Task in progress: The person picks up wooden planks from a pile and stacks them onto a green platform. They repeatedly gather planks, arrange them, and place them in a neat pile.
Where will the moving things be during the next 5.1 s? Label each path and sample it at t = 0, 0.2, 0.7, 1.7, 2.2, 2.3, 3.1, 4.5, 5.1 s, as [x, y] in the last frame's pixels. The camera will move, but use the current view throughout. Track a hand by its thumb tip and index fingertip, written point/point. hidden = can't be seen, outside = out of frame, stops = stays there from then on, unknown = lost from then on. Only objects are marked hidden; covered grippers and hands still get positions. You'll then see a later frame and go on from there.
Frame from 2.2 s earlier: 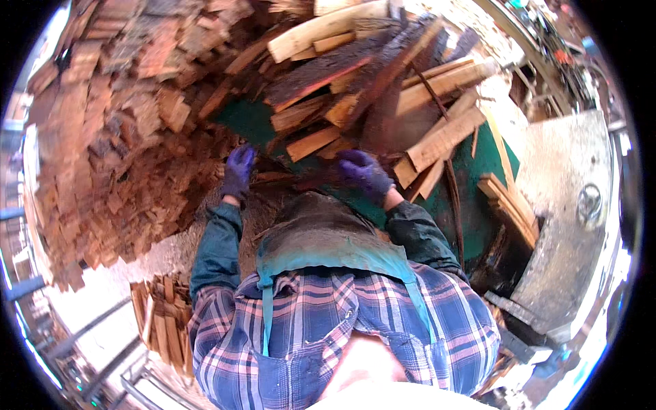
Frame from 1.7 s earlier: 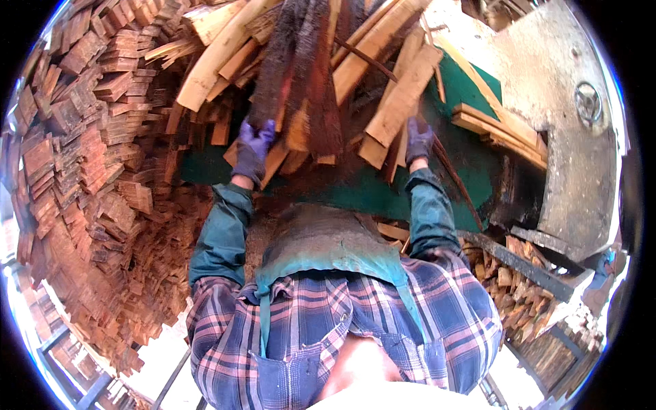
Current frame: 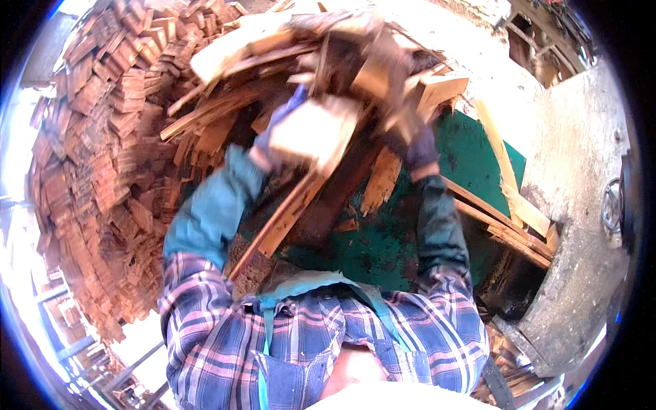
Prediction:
bundle of bark slabs and offcuts: [348, 87] [358, 30] [278, 72] [278, 72] [278, 72] [278, 72] [270, 61] [246, 54] [198, 83]
wide light plank: [299, 200] [299, 200] [299, 200] [353, 148] [371, 104] [370, 53] hidden hidden hidden
rough knotty plank: hidden [274, 225] [274, 225] [274, 225] [274, 225] [274, 225] [276, 124] [281, 142] [212, 130]
bunch of mixed wooden boards: hidden hidden [217, 122] [217, 122] [217, 122] [217, 122] [217, 122] [217, 122] [222, 109]
left hand: [307, 110]/[326, 106] outside [261, 171]/[262, 170] [318, 225]/[305, 191] [370, 145]/[353, 102] [361, 88]/[343, 57] [250, 51]/[260, 50] [324, 96]/[326, 83] [235, 107]/[233, 76]
right hand: [409, 124]/[400, 117] [431, 41]/[416, 35] [392, 145]/[386, 143] [334, 184]/[332, 187] [383, 109]/[370, 108] [394, 60]/[380, 60] [344, 138]/[354, 113] [332, 177]/[344, 177] [310, 137]/[323, 138]

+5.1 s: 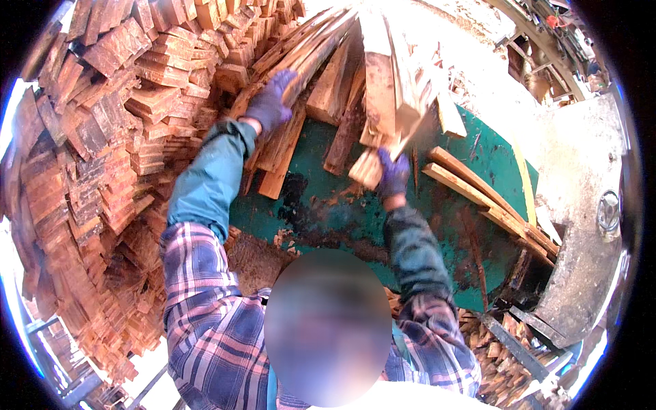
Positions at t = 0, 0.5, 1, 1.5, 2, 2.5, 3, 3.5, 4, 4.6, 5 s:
bundle of bark slabs and offcuts: [381, 77] [381, 77] [365, 70] [376, 55] hidden hidden hidden hidden hidden hidden hidden
rough knotty plank: [390, 141] [403, 142] [374, 199] [395, 116] [389, 181] [351, 149] [363, 148] [379, 194] [394, 192] [389, 166] [389, 166]
bunch of mixed wooden boards: [285, 108] [286, 113] [287, 94] [287, 94] [284, 108] [318, 111] [325, 110] [324, 96] stops
golden plank with dark edge: hidden hidden hidden hidden hidden hidden hidden [388, 124] [374, 146] [502, 286] [546, 370]
short brown bark-edged plank: hidden hidden hidden hidden hidden hidden hidden hidden [504, 197] [504, 197] [499, 182]
left hand: [292, 108]/[294, 72] [293, 86]/[287, 65] [322, 111]/[317, 114] [355, 65]/[348, 60] [255, 110]/[239, 101] [286, 133]/[266, 126] [312, 127]/[296, 119] [367, 188]/[362, 154] [355, 186]/[336, 163] [434, 273]/[444, 265] [457, 179]/[457, 165]
right hand: [379, 150]/[386, 152] [395, 170]/[394, 168] [352, 262]/[355, 256] [394, 141]/[381, 141] [373, 250]/[377, 240] [361, 186]/[363, 178] [368, 177]/[373, 172] [382, 224]/[386, 217] [376, 210]/[382, 201] [431, 301]/[442, 288] [542, 359]/[546, 351]

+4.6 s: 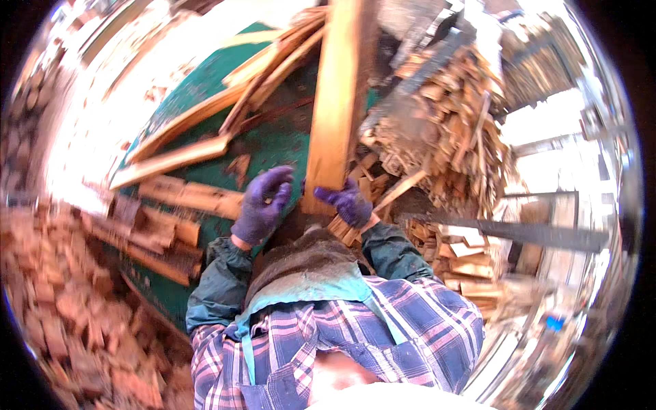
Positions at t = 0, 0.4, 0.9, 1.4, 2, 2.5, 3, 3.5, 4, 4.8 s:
golden plank with dark edge: [338, 102] [486, 44] hidden hidden hidden hidden hidden hidden hidden hidden
pale narrow plank: [172, 162] [172, 162] [172, 162] [172, 162] [172, 162] [140, 237] [156, 314] hidden hidden hidden
smooth pale grained plank: [184, 121] [184, 121] [184, 121] [185, 135] [313, 187] [281, 194] [228, 255] [196, 274] [132, 381] hidden
short brown bark-edged plank: [261, 80] [256, 79] [242, 153] [172, 220] [249, 205] [249, 220] [249, 220] [249, 220] hidden hidden
left hand: [286, 189]/[284, 175] [239, 127]/[228, 123] [256, 190]/[250, 193] [206, 244]/[206, 243] [253, 230]/[251, 223] [212, 229]/[187, 216] [169, 329]/[175, 297] [251, 292]/[229, 289] [240, 369]/[230, 385] [362, 370]/[365, 365]
right hand: [323, 193]/[320, 175] [470, 50]/[462, 44] [260, 115]/[257, 112] [219, 148]/[222, 141] [323, 247]/[320, 228] [309, 237]/[303, 231] [270, 275]/[265, 263] [216, 284]/[217, 302] [196, 380]/[177, 373] outside

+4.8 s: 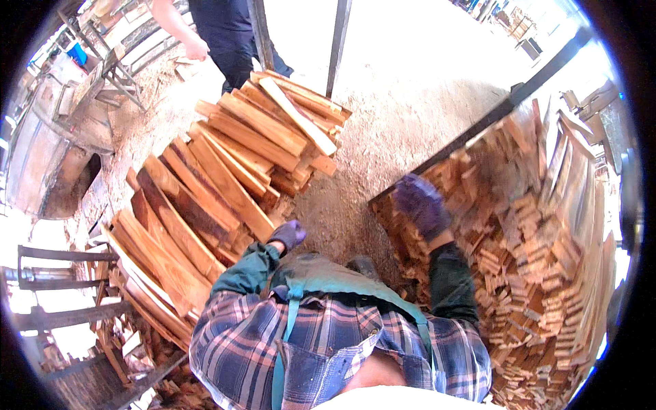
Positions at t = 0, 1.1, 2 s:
left hand: [306, 233]/[299, 228] [346, 99]/[343, 101] [340, 100]/[341, 102]
right hand: [418, 186]/[407, 179] [436, 152]/[432, 151] [414, 63]/[410, 68]

